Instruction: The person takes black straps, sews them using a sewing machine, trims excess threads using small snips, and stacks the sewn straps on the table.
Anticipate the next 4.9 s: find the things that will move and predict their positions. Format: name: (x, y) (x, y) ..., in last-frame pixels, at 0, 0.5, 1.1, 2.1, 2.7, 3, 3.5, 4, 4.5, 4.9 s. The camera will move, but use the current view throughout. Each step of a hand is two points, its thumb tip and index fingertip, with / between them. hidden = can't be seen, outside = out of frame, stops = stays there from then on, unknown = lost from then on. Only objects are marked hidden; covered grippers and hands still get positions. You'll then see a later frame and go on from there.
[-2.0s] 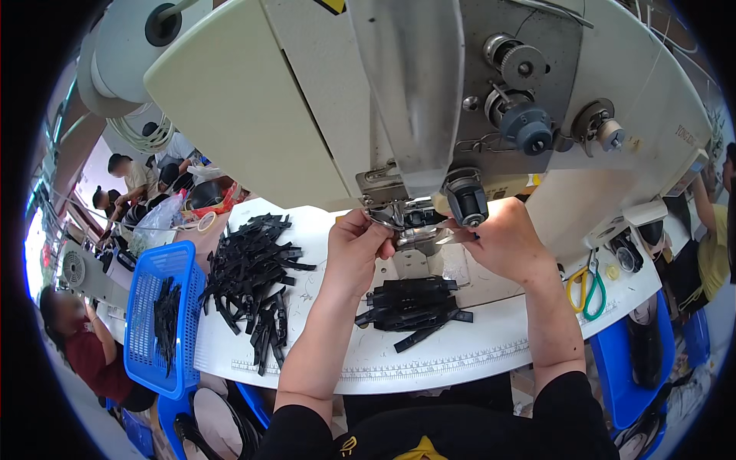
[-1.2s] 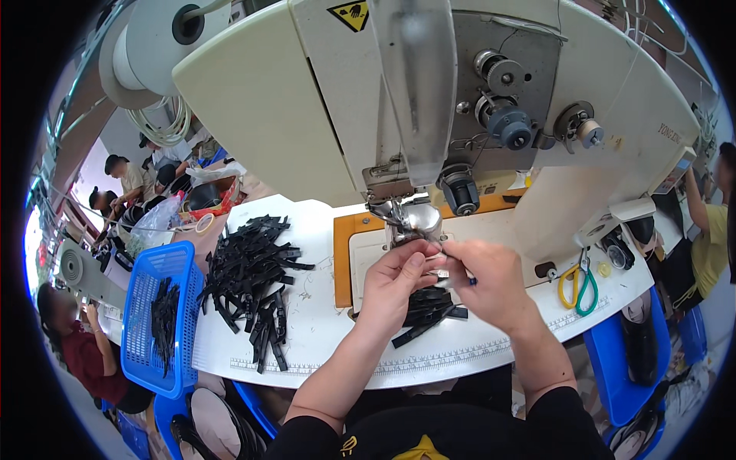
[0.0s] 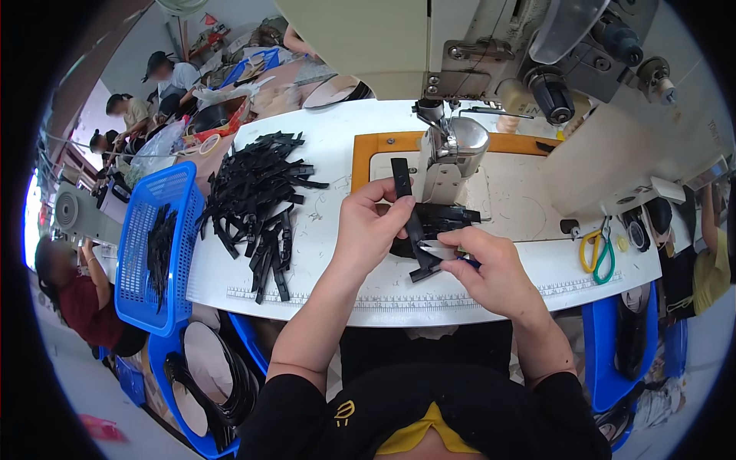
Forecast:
small thread snips: (449, 253) (483, 231) (497, 248) hidden hidden hidden hidden hidden hidden hidden
black strap: hidden hidden (274, 220) (388, 175) (471, 96) (478, 91) (482, 96) (496, 117) (487, 115) (483, 98)
left hand: (411, 199)/(411, 189) (417, 189)/(420, 175) (283, 225)/(275, 214) (358, 154)/(362, 162) (446, 87)/(440, 91) (449, 83)/(445, 87) (450, 88)/(448, 93) (498, 143)/(497, 133) (473, 120)/(469, 115) (459, 98)/(457, 100)
right hand: (446, 267)/(445, 242) (472, 242)/(474, 221) (475, 254)/(485, 219) (441, 193)/(426, 166) (508, 120)/(497, 97) (512, 116)/(508, 101) (516, 124)/(513, 103) (533, 147)/(523, 118) (519, 142)/(509, 117) (517, 123)/(524, 113)

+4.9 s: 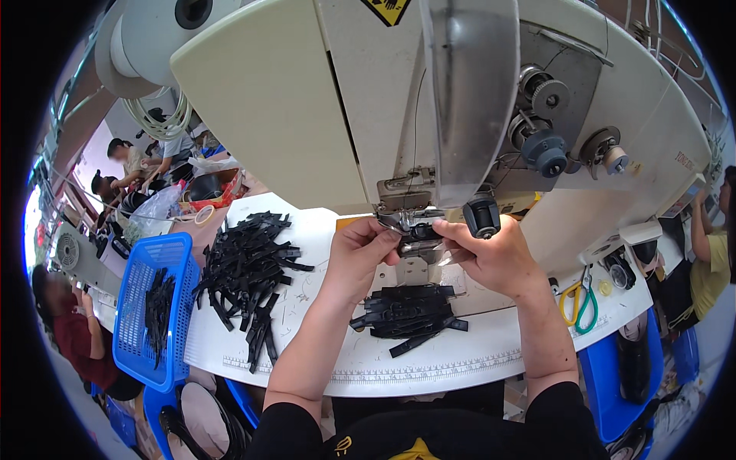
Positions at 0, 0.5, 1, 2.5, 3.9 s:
small thread snips: hidden hidden hidden (428, 329) (458, 328)
black strap: (419, 231) (421, 225) (428, 222) (390, 340) hidden
left hand: (399, 233)/(398, 235) (399, 224)/(400, 230) (401, 222)/(403, 223) (397, 334)/(401, 317) (313, 311)/(308, 300)
right hand: (449, 249)/(454, 241) (457, 236)/(439, 219) (462, 233)/(459, 222) (426, 338)/(425, 316) (448, 338)/(454, 315)

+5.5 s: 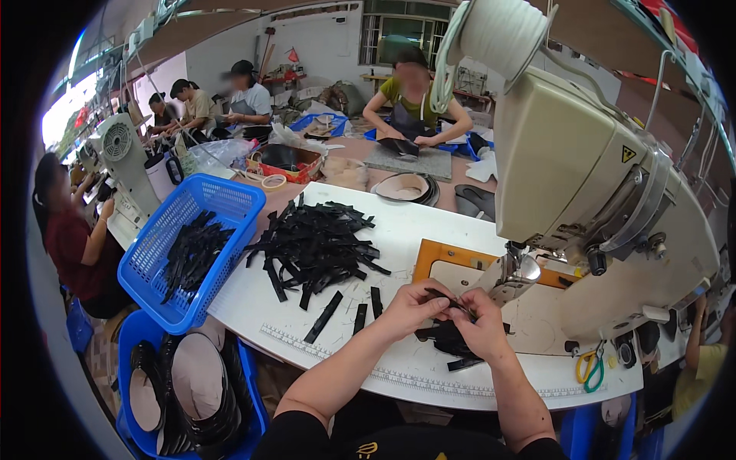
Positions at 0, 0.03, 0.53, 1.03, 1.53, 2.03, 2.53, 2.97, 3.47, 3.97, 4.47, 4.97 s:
black strap: (453, 304) (448, 303) (529, 324) (539, 324) (537, 319) (538, 319) (542, 317) (540, 318) (531, 318) (529, 320) (531, 320) (525, 322)
left hand: (446, 300)/(451, 296) (443, 302)/(448, 297) (417, 279)/(421, 277) unknown
right hand: (452, 312)/(461, 305) (449, 313)/(458, 306) (524, 333)/(534, 333) (539, 331)/(545, 331) (535, 328)/(541, 325) (538, 326)/(543, 325) (540, 324)/(547, 322) (539, 325)/(544, 323) (529, 327)/(535, 324) (529, 329)/(534, 325) (529, 328)/(534, 325) (523, 330)/(529, 327)

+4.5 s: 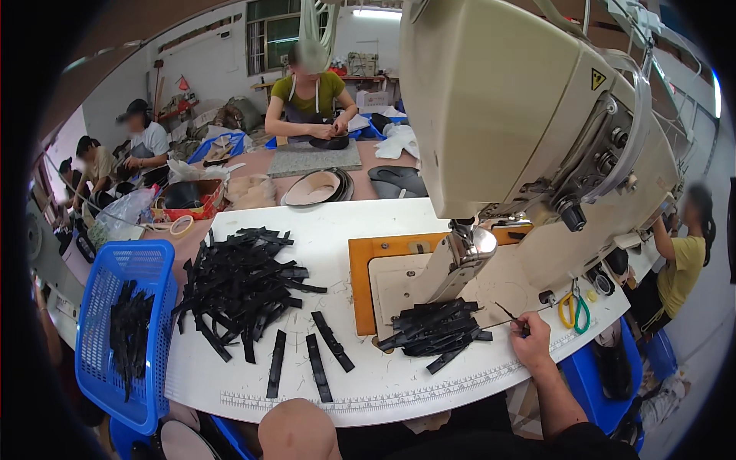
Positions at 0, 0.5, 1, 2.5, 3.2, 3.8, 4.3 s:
black strap: (513, 317) (506, 321) (506, 320) (489, 334) (472, 338) (458, 346) (456, 351)
right hand: (513, 327)/(520, 322) (507, 331)/(513, 326) (507, 329)/(513, 325) (490, 341)/(498, 336) (473, 344)/(479, 341) (460, 351)/(465, 351) (457, 357)/(463, 357)

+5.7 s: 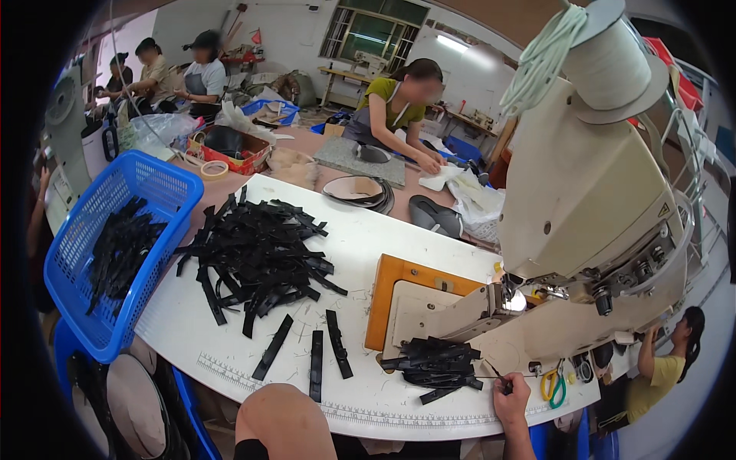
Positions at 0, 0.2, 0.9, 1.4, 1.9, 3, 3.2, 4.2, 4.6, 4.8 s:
black strap: (498, 374) (507, 371) (533, 369) (529, 373) (515, 365) (508, 364) (506, 362) (540, 357) (586, 351) (604, 351)
right hand: (498, 381)/(505, 381) (507, 375)/(514, 375) (533, 376)/(540, 370) (529, 382)/(537, 377) (514, 370)/(521, 369) (507, 368)/(515, 368) (505, 369)/(514, 369) (539, 363)/(546, 363) (584, 362)/(589, 358) (603, 353)/(613, 350)

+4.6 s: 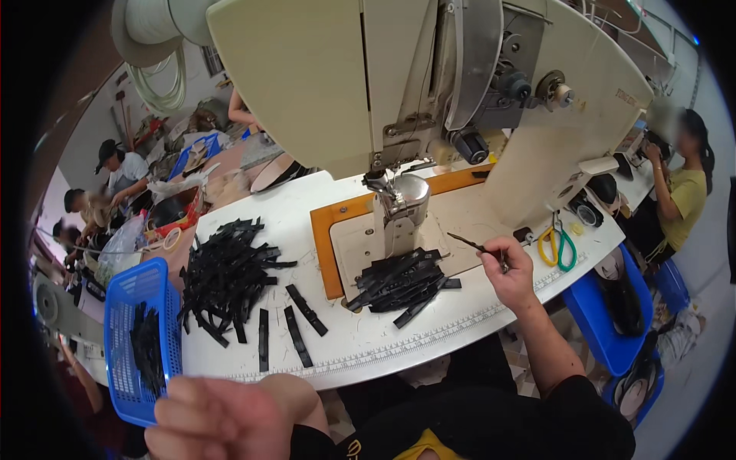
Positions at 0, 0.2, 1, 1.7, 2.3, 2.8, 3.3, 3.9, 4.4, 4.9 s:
small thread snips: hidden hidden hidden hidden hidden (489, 268) (442, 285) (448, 309) (455, 276) hidden
black strap: (476, 246) (464, 251) (421, 181) (425, 168) (431, 168) (439, 259) (425, 312) (397, 302) (421, 273) (421, 185)
left hand: outside (373, 299)/(375, 257) (412, 188)/(404, 182) (412, 177)/(406, 180) (405, 178)/(393, 174) (439, 253)/(442, 241) (424, 306)/(425, 291) (398, 299)/(393, 290) (401, 272)/(408, 268) (398, 186)/(397, 192)
right hand: (483, 259)/(485, 253) (474, 251)/(472, 247) (453, 184)/(438, 174) (455, 180)/(452, 172) (466, 178)/(455, 166) (463, 265)/(458, 248) (446, 296)/(440, 279) (430, 324)/(423, 303) (440, 280)/(434, 267) (446, 190)/(440, 175)

